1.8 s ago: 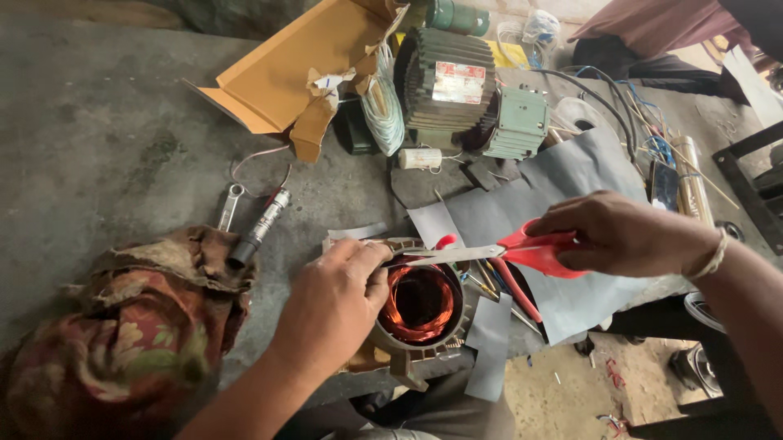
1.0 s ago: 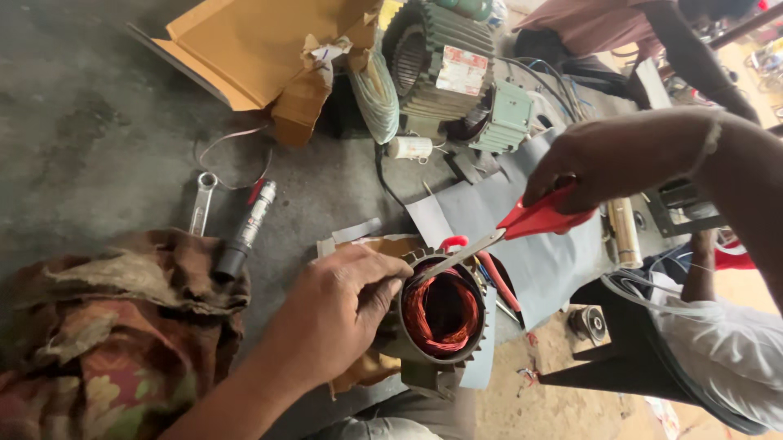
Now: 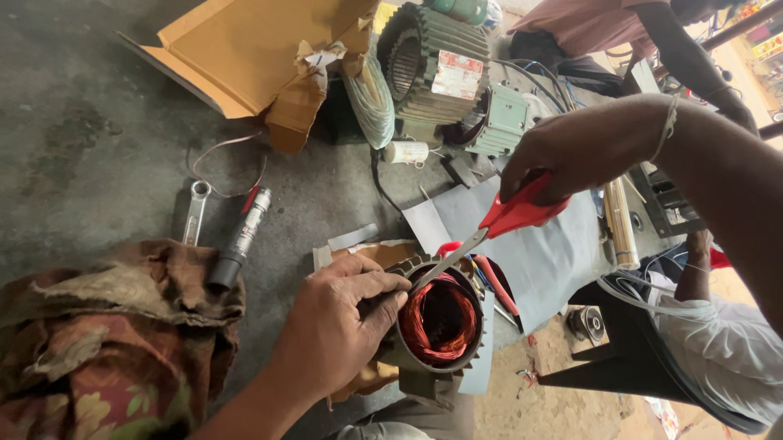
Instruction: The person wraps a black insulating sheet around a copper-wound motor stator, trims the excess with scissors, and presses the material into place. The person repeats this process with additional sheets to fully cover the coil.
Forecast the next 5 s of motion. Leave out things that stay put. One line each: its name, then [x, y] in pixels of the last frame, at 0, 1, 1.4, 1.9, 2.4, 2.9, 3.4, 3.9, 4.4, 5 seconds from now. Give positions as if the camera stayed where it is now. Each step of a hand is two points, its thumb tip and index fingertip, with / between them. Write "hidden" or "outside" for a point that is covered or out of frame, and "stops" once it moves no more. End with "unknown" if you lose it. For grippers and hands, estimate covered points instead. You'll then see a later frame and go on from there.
red-handled scissors: [486, 231] [469, 231] [456, 241] [502, 216] [518, 274] [483, 315] [486, 326] [492, 305] [485, 291] [476, 278]
copper-wound motor stator: [438, 320] [440, 320] [439, 319] [434, 315] [431, 316] [415, 313] stops
left hand: [403, 299]/[403, 283] [403, 297]/[407, 280] [403, 297]/[405, 282] [376, 265]/[370, 253] [418, 300]/[383, 245] [394, 295]/[388, 243] [396, 299]/[388, 253] [397, 303]/[389, 292] stops
right hand: [531, 211]/[496, 203] [522, 211]/[516, 197] [510, 215]/[521, 194] [569, 211]/[541, 174] [555, 324]/[542, 274] [522, 364]/[509, 315] [525, 375]/[512, 332] [530, 339]/[514, 299] [528, 314]/[508, 282] [522, 294]/[495, 264]

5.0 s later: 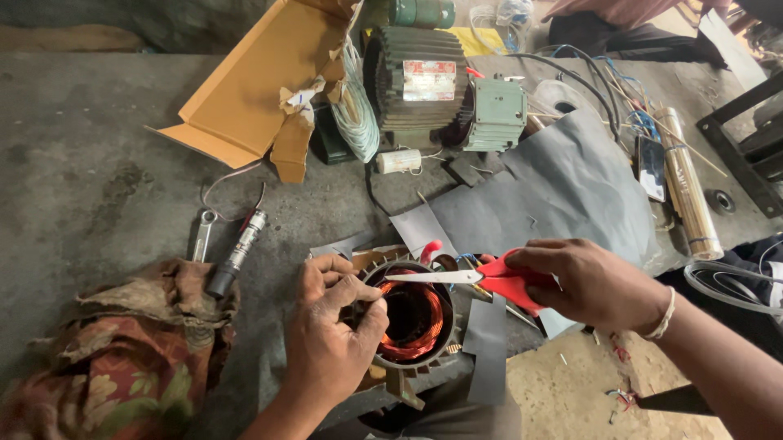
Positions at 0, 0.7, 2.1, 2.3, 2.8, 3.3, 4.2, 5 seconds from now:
red-handled scissors: [478, 277] [469, 264] [492, 268] [495, 276] [468, 267] [466, 270] [480, 294] [473, 319]
copper-wound motor stator: [405, 315] [404, 316] [388, 297] [385, 292] [379, 291] [379, 292] [383, 292] [386, 289]
left hand: [382, 306]/[373, 297] [382, 307]/[374, 298] [356, 237]/[353, 214] [386, 334]/[383, 319] [383, 341]/[384, 327] [378, 347]/[381, 337] [384, 349]/[370, 332] [388, 343]/[374, 329]
right hand: [530, 291]/[498, 260] [522, 271]/[488, 247] [500, 327]/[471, 287] [528, 293]/[516, 259] [515, 261]/[492, 233] [513, 259]/[493, 233] [545, 293]/[524, 266] [553, 336]/[533, 288]

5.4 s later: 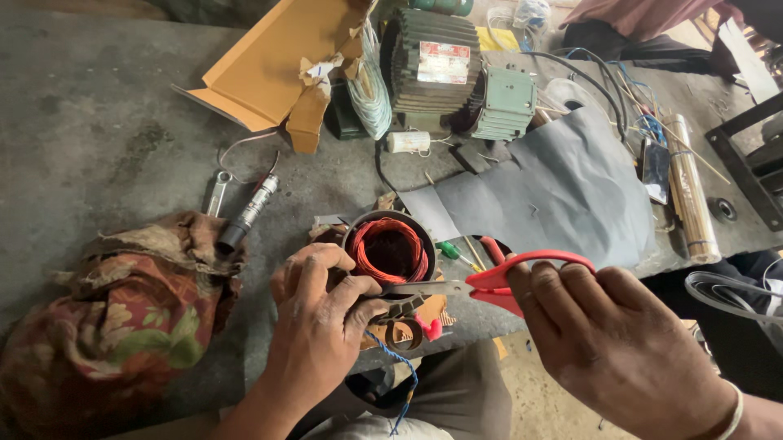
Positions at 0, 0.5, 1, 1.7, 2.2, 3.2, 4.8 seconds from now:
red-handled scissors: [467, 287] [451, 295] [555, 279] [568, 329] [514, 197] [654, 358] [638, 399]
copper-wound motor stator: [389, 258] [388, 259] [389, 272] [389, 272] [382, 258] [375, 287] [375, 287]
left hand: [387, 309]/[374, 289] [385, 307]/[373, 291] [312, 282]/[310, 261] [459, 238]/[460, 175] [387, 296]/[326, 246] [210, 259]/[200, 234] unknown
right hand: [545, 316]/[529, 262] [526, 334]/[507, 268] [619, 314]/[610, 261] [572, 343]/[576, 321] [477, 222]/[469, 214] [619, 372]/[625, 359] [602, 414]/[608, 401]

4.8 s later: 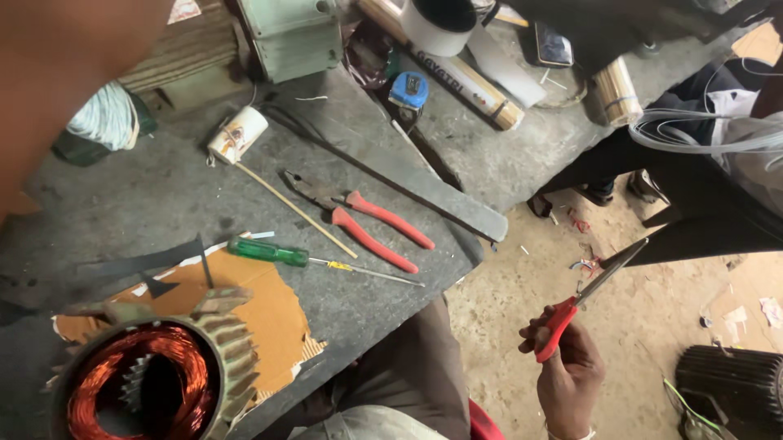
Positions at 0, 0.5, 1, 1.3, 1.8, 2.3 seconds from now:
red-handled scissors: [575, 302] [561, 306] [509, 274] [474, 254] [478, 223] [492, 220]
right hand: [542, 332]/[547, 313] [536, 323]/[538, 317] [503, 243]/[516, 237] [479, 225]/[497, 217] [457, 243]/[484, 225] [460, 241]/[467, 226]

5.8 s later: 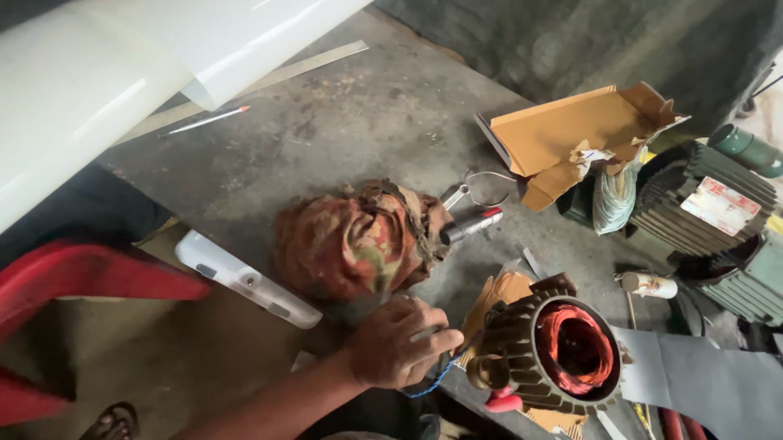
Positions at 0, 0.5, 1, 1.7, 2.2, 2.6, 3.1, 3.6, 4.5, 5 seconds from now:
copper-wound motor stator: [563, 350] [563, 350] [563, 350] [557, 358] [600, 369] [600, 369] [600, 369] [600, 369] [576, 348] [573, 351]
small dark insulating sheet piece: hidden outside outside [659, 286] [630, 364] [660, 335] [679, 351] [752, 403] [677, 389] [670, 368]
left hand: [443, 349]/[457, 336] outside [509, 430]/[542, 383] outside/[495, 320] [589, 353]/[600, 290] [614, 308]/[632, 291] [625, 298]/[643, 280] [637, 343]/[635, 335] [567, 324]/[574, 305] [562, 331]/[570, 315]

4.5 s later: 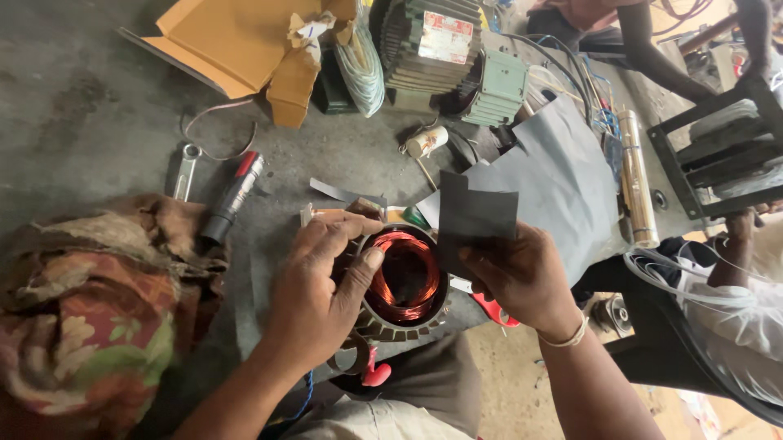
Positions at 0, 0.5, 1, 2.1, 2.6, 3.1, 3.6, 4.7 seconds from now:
small dark insulating sheet piece: [475, 226] [464, 212] [419, 233] [395, 219] [381, 228] [374, 233] [342, 237] [318, 267]
left hand: [380, 251]/[376, 224] [380, 258]/[378, 235] [375, 255]/[369, 238] [375, 284]/[354, 245] [362, 285]/[350, 249] [356, 288]/[354, 253] [354, 288]/[350, 254] [329, 287]/[313, 271]
right hand: [465, 254]/[465, 247] [456, 258]/[454, 257] [441, 257]/[445, 251] [414, 242]/[416, 225] [399, 238]/[410, 226] [396, 241]/[405, 228] [388, 243]/[376, 218] [347, 226]/[343, 226]

